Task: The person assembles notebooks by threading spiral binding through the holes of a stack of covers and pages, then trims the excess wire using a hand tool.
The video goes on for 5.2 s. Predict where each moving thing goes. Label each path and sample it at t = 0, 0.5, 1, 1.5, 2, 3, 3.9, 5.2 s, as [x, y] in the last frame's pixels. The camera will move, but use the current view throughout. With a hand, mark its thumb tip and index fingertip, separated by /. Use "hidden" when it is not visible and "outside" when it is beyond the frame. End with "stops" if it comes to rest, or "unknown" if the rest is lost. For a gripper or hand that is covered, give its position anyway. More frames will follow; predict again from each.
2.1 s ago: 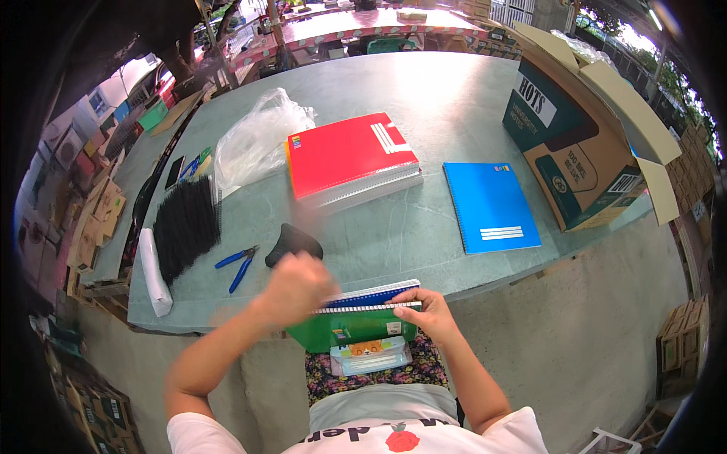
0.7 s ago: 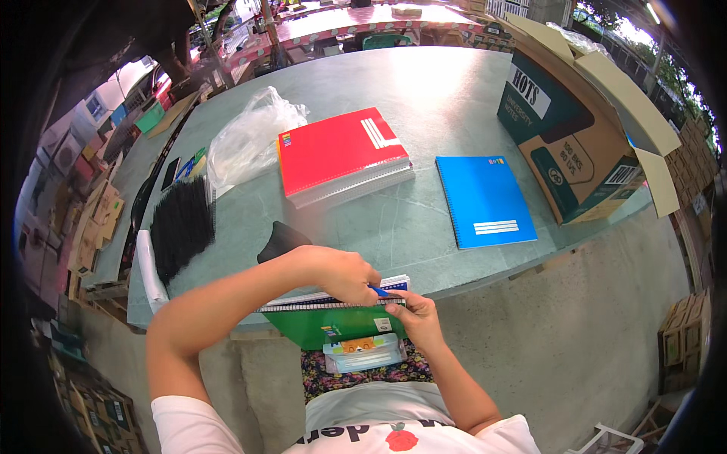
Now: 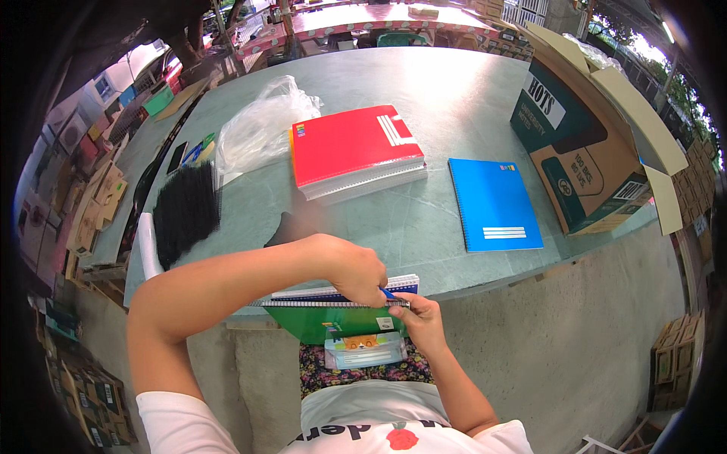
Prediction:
green spiral notebook: [336, 321] [347, 319] [355, 315] [357, 318] [359, 316] [359, 317] [417, 205] [510, 206]
blue-handled wire cutters: [390, 296] [326, 286] [265, 331] [261, 328] [260, 328] [239, 293] [237, 247] [236, 262]
left hand: [373, 304]/[365, 292] [322, 299]/[319, 283] [275, 344]/[276, 333] [277, 336]/[270, 332] [267, 341]/[265, 332] [269, 304]/[266, 297] [243, 258]/[232, 245] [242, 275]/[225, 262]
right hand: [387, 309]/[385, 296] [393, 305]/[389, 292] [280, 310]/[272, 301] [283, 313]/[266, 312] [280, 315]/[268, 310] [284, 320]/[281, 312] [474, 217]/[472, 202] [554, 228]/[551, 219]

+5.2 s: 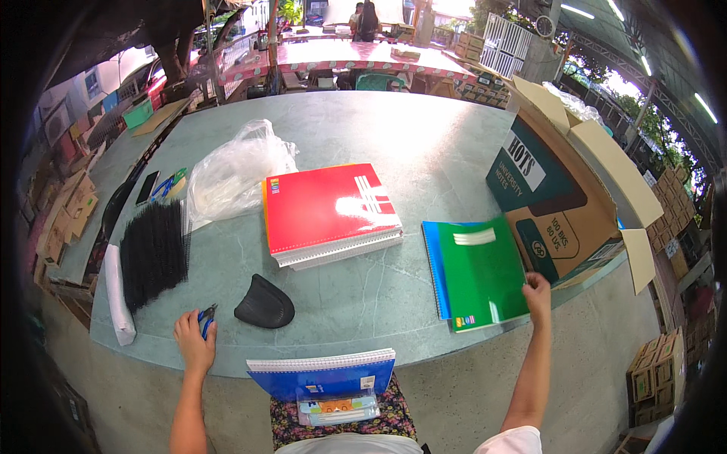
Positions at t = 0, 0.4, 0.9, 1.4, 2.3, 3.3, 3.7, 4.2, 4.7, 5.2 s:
green spiral notebook: [484, 272] [473, 262] [467, 262] stops
dark blue notebook: [325, 378] [325, 378] [325, 378] [325, 378] [313, 378] [321, 383] [322, 382] [322, 381] [322, 380] [259, 403]
left hand: [210, 328]/[193, 313] [210, 327]/[194, 311] [211, 326]/[194, 312] [197, 258]/[198, 259] [264, 400]/[256, 374] [243, 385]/[241, 375] [253, 376]/[250, 369] [257, 380]/[261, 367] [251, 379]/[250, 367] [251, 376]/[252, 376]
right hand: [525, 286]/[522, 277] [513, 283]/[512, 275] [514, 281]/[514, 276] [341, 362]/[337, 343] [270, 370]/[277, 359] [266, 375]/[272, 369] [269, 376]/[266, 367] [268, 376]/[262, 368] [271, 375]/[266, 366] outside

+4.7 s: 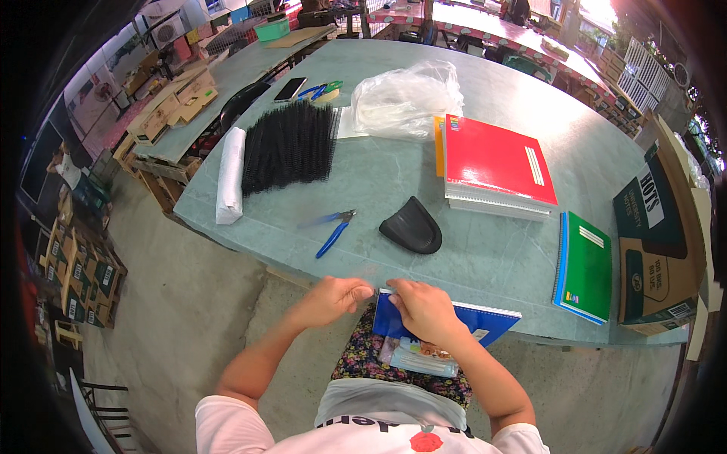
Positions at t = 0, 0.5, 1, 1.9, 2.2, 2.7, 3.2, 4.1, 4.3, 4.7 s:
black rubber pad: [411, 227] [411, 227] [411, 227] [411, 227] [411, 227] [419, 230] [377, 302] [396, 308] [405, 300] [415, 300]
black spiral binding coil: [373, 292] [371, 294] [376, 293] [372, 291] [373, 291] [350, 290] [306, 311] [366, 275] [358, 269] [367, 277]
left hand: [370, 299]/[371, 287] [373, 296]/[369, 297] [373, 296]/[368, 294] [368, 295]/[367, 293] [373, 291]/[369, 294] [405, 223]/[389, 209] [365, 318]/[382, 298] [377, 300]/[400, 283] [388, 303]/[407, 285] [393, 291]/[412, 271]
right hand: [393, 301]/[392, 291] [501, 430]/[522, 407] [402, 346]/[403, 320] [386, 293]/[390, 286] [385, 296]/[391, 290] [386, 295]/[386, 278] [426, 309]/[430, 302] [436, 314]/[440, 303] [484, 333]/[484, 318] [477, 332]/[476, 320]

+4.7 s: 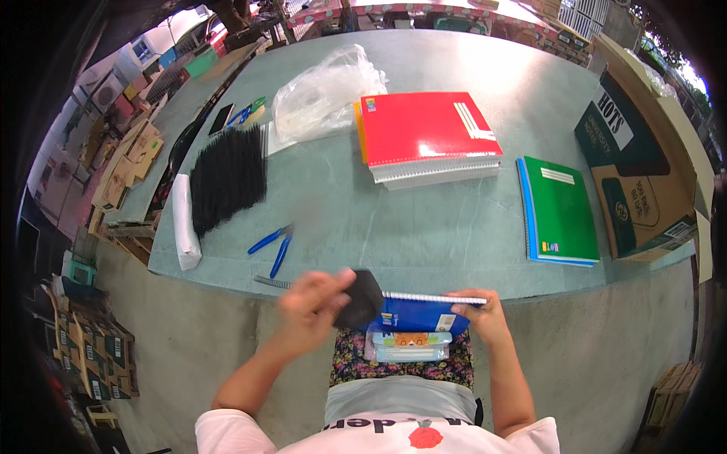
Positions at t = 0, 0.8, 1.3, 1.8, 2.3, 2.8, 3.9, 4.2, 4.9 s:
blue-handled wire cutters: [278, 243] [278, 243] [278, 243] [278, 243] [278, 243] [280, 241] [448, 286] [305, 281] [314, 303]
black rubber pad: [357, 299] [387, 289] [413, 308] [435, 323] [441, 329] [343, 223] stops
black spiral binding coil: [304, 287] [322, 282] [355, 287] [378, 292] [392, 290] [392, 288] [415, 289] [383, 281] [421, 285]
left hand: [337, 293]/[345, 270] [374, 302]/[388, 281] [392, 308]/[407, 289] [418, 316]/[439, 298] [424, 313]/[444, 296] [284, 252]/[276, 211] [404, 282]/[420, 263] [316, 300]/[316, 284] [321, 315]/[316, 307]
right hand: [449, 309]/[445, 296] [443, 309]/[440, 298] [446, 305]/[439, 297] [472, 287]/[439, 295] [474, 283]/[440, 291] [449, 299]/[443, 291] [435, 299]/[431, 287] [422, 292]/[417, 278] [331, 294]/[314, 288]

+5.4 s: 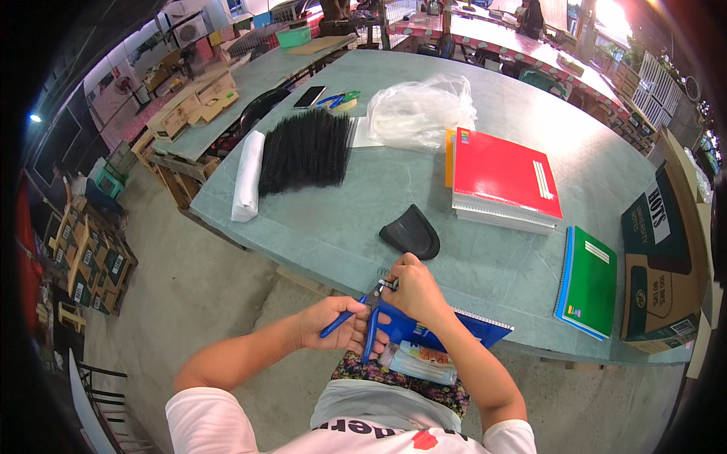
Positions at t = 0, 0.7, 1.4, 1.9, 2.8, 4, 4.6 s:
dark blue notebook: [437, 328] [436, 328] [436, 323] [438, 321] [639, 265] [595, 289] [595, 289]
blue-handled wire cutters: [362, 314] [361, 314] [360, 258] [372, 91] [363, 212] [377, 218] hidden
black spiral binding coil: [458, 311] [448, 310] [451, 308] [438, 299] [634, 251] [573, 266] [573, 266]
left hand: [366, 309]/[382, 322] [364, 307]/[378, 320] [375, 276]/[373, 271] [390, 99]/[388, 102] [358, 221]/[354, 204] [379, 231]/[367, 211] unknown
right hand: [386, 290]/[388, 280] [382, 293]/[385, 282] [382, 296]/[382, 283] [433, 316]/[442, 307] [628, 275]/[633, 265] [469, 204]/[453, 187] [468, 207]/[449, 193]

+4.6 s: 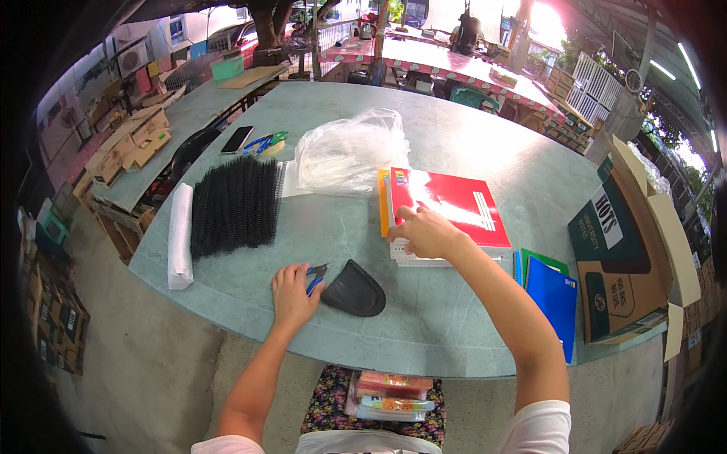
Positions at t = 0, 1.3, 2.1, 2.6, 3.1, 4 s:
stack of red-covered unbound notebooks: [449, 210] [449, 209] [424, 308] [409, 317] [410, 361] [400, 369]
right hand: [409, 252]/[388, 240] [418, 233]/[405, 214] [483, 334]/[490, 307] [458, 330]/[471, 307] [447, 379]/[457, 361] [426, 397]/[433, 384]

